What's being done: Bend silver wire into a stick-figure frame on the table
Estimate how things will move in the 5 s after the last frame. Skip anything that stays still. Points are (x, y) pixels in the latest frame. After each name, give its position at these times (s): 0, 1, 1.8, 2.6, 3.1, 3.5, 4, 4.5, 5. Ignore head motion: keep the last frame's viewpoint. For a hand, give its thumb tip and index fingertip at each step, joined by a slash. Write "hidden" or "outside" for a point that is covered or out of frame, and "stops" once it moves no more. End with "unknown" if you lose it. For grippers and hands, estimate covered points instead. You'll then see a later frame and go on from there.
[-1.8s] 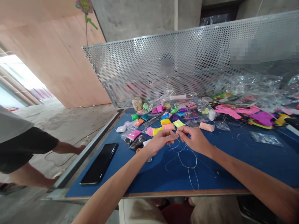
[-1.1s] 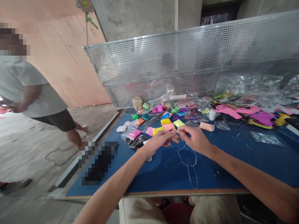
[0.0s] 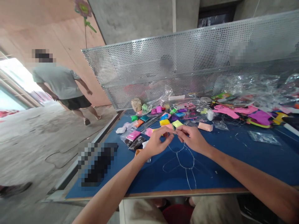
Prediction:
left hand: (174, 136)/(176, 134) (176, 132)/(179, 142) (176, 134)/(178, 137) (173, 135)/(173, 126) (172, 130)/(174, 141) (178, 137)/(176, 143) (174, 136)/(170, 141) (175, 132)/(179, 138) (175, 136)/(177, 134)

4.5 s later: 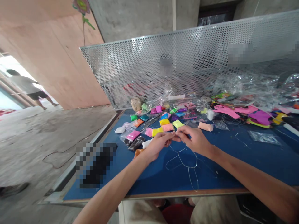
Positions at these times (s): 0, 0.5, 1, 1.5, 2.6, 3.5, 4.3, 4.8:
left hand: (175, 132)/(180, 138) (175, 136)/(177, 134) (164, 123)/(177, 136) (178, 138)/(179, 143) (176, 132)/(173, 131) (177, 134)/(178, 132) (177, 136)/(177, 136) (176, 131)/(181, 138)

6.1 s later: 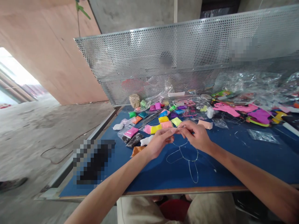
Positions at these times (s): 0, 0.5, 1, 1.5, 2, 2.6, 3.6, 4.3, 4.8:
silver wire figure frame: (187, 151) (187, 152) (187, 151) (188, 155) (189, 157) (187, 152) stops
left hand: (177, 131)/(180, 134) (176, 133)/(175, 133) (174, 130)/(176, 134) (173, 131)/(174, 135) (173, 132)/(175, 133) (172, 127)/(176, 137) (177, 136)/(177, 140) (171, 134)/(171, 136) (175, 133)/(178, 138)
right hand: (181, 130)/(178, 128) (180, 129)/(177, 129) (179, 129)/(177, 129) (177, 133)/(176, 135) (175, 134)/(176, 139) (178, 130)/(176, 133) (178, 132)/(176, 134) (177, 132)/(175, 134) (178, 130)/(177, 131)

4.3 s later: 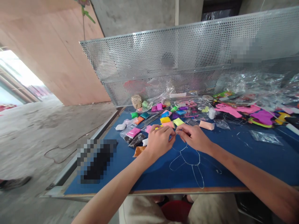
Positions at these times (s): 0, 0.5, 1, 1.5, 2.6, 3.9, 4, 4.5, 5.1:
left hand: (173, 135)/(173, 136) (177, 133)/(180, 138) (176, 131)/(178, 135) (177, 132)/(179, 132) (176, 130)/(178, 136) (177, 132)/(181, 139) (177, 133)/(181, 137) (176, 131)/(177, 131) (175, 128)/(179, 134)

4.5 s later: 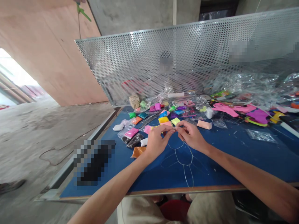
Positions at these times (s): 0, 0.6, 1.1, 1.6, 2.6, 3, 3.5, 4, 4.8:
silver wire figure frame: (183, 153) (185, 153) (185, 154) (185, 153) (185, 153) (186, 152) (187, 153) stops
left hand: (174, 131)/(175, 131) (173, 128)/(177, 134) (176, 135)/(173, 137) (172, 128)/(176, 142) (174, 130)/(176, 132) (170, 125)/(176, 132) (174, 131)/(176, 140) (175, 136)/(174, 144) (176, 137)/(179, 141)
right hand: (177, 128)/(177, 130) (178, 130)/(176, 131) (177, 131)/(175, 132) (179, 131)/(176, 130) (178, 128)/(177, 131) (179, 129)/(177, 131) (179, 132)/(177, 133) (178, 135)/(176, 136) (179, 133)/(177, 136)

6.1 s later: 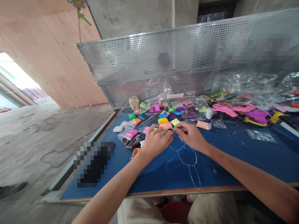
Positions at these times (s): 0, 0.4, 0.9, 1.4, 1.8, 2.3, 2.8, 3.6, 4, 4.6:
silver wire figure frame: (185, 154) (186, 157) (185, 154) (187, 154) (185, 155) (184, 158) (182, 157) (171, 150) (172, 151) (177, 145)
left hand: (173, 136)/(174, 137) (171, 136)/(172, 138) (172, 133)/(174, 138) (174, 135)/(173, 139) (174, 134)/(173, 139) (175, 132)/(174, 143) (175, 132)/(177, 142) (171, 127)/(168, 135) (171, 128)/(170, 136) (155, 123)/(155, 125)
right hand: (176, 130)/(175, 132) (173, 132)/(173, 135) (175, 131)/(175, 133) (175, 133)/(174, 135) (175, 132)/(174, 134) (177, 130)/(177, 135) (177, 128)/(177, 133) (176, 142)/(177, 145) (174, 141)/(175, 145) (181, 133)/(187, 136)

